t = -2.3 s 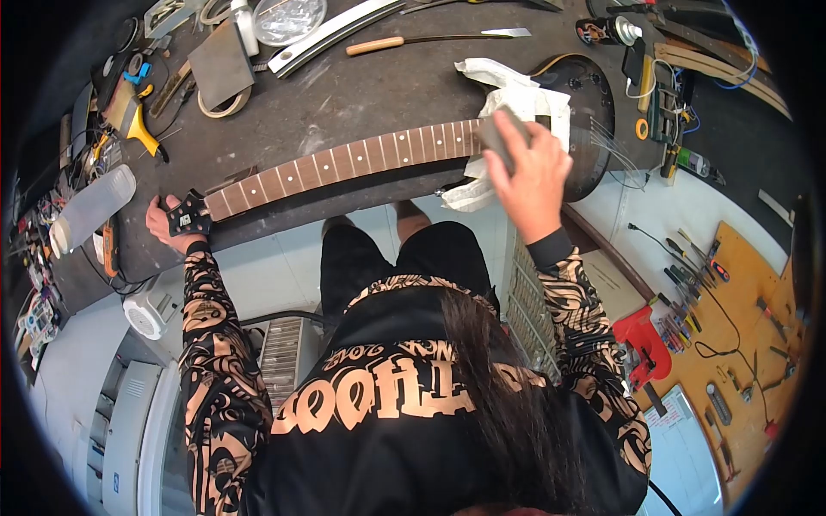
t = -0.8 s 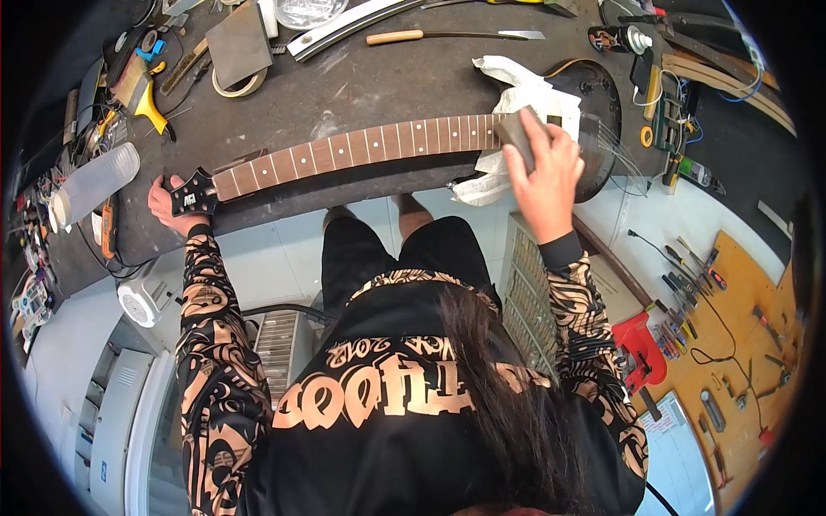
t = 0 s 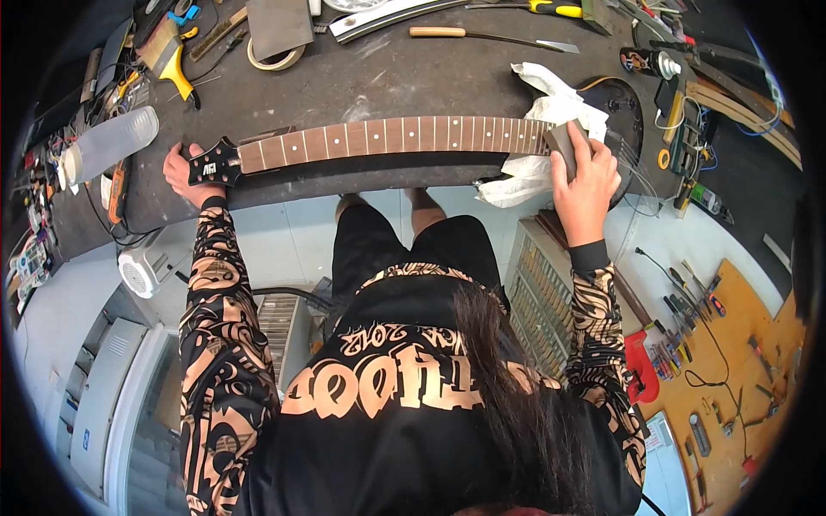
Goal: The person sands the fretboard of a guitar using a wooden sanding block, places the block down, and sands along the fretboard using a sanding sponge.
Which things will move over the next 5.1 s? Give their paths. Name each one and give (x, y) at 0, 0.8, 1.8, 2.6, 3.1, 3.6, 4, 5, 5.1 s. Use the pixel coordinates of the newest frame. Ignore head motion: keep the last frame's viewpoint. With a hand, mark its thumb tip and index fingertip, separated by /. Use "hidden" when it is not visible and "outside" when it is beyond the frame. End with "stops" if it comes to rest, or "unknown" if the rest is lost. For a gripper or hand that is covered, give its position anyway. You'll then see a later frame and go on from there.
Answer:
gray sanding sponge: (564, 146) (543, 144) (544, 144) (308, 151) (281, 154) (302, 142) (422, 136) (449, 140) (542, 149)
right hand: (552, 157)/(567, 125) (534, 161)/(546, 122) (533, 152)/(549, 116) (306, 178)/(293, 135) (284, 181)/(273, 136) (305, 164)/(295, 118) (410, 153)/(417, 107) (436, 158)/(446, 116) (528, 161)/(547, 131)

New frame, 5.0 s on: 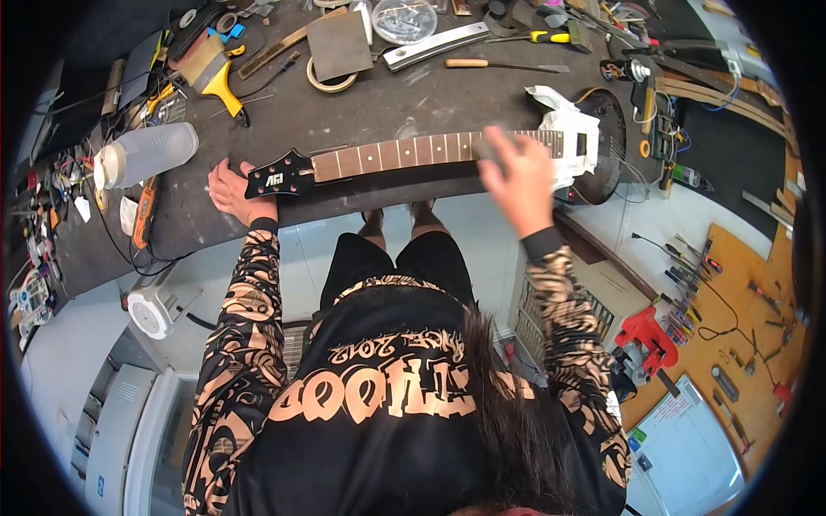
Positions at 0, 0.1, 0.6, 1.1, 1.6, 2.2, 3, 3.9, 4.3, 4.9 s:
gray sanding sponge: (494, 148) (557, 152) (561, 219) (488, 186) (512, 150) (572, 143) (569, 135) (563, 134) (561, 140) (427, 156)
right hand: (484, 164)/(491, 130) (548, 162)/(559, 137) (600, 217)/(556, 186) (517, 176)/(504, 161) (573, 155)/(574, 132) (576, 158)/(577, 137) (576, 155)/(581, 131) (576, 154)/(582, 136) (577, 154)/(578, 126) (576, 156)/(571, 125)

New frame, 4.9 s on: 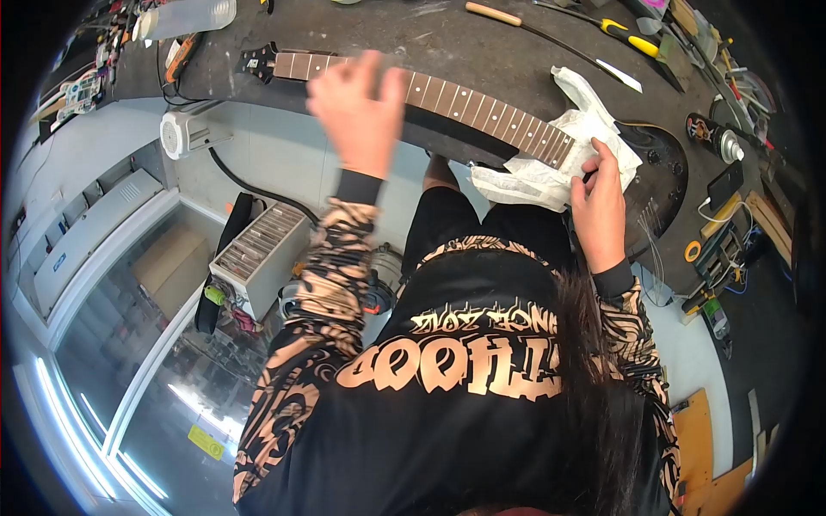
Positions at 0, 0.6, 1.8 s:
gray sanding sponge: (366, 84) (315, 78) (412, 107)
left hand: (394, 73)/(375, 56) (339, 80)/(332, 58) (451, 123)/(435, 91)
right hand: (580, 183)/(594, 142) (571, 178)/(584, 133) (570, 170)/(581, 125)

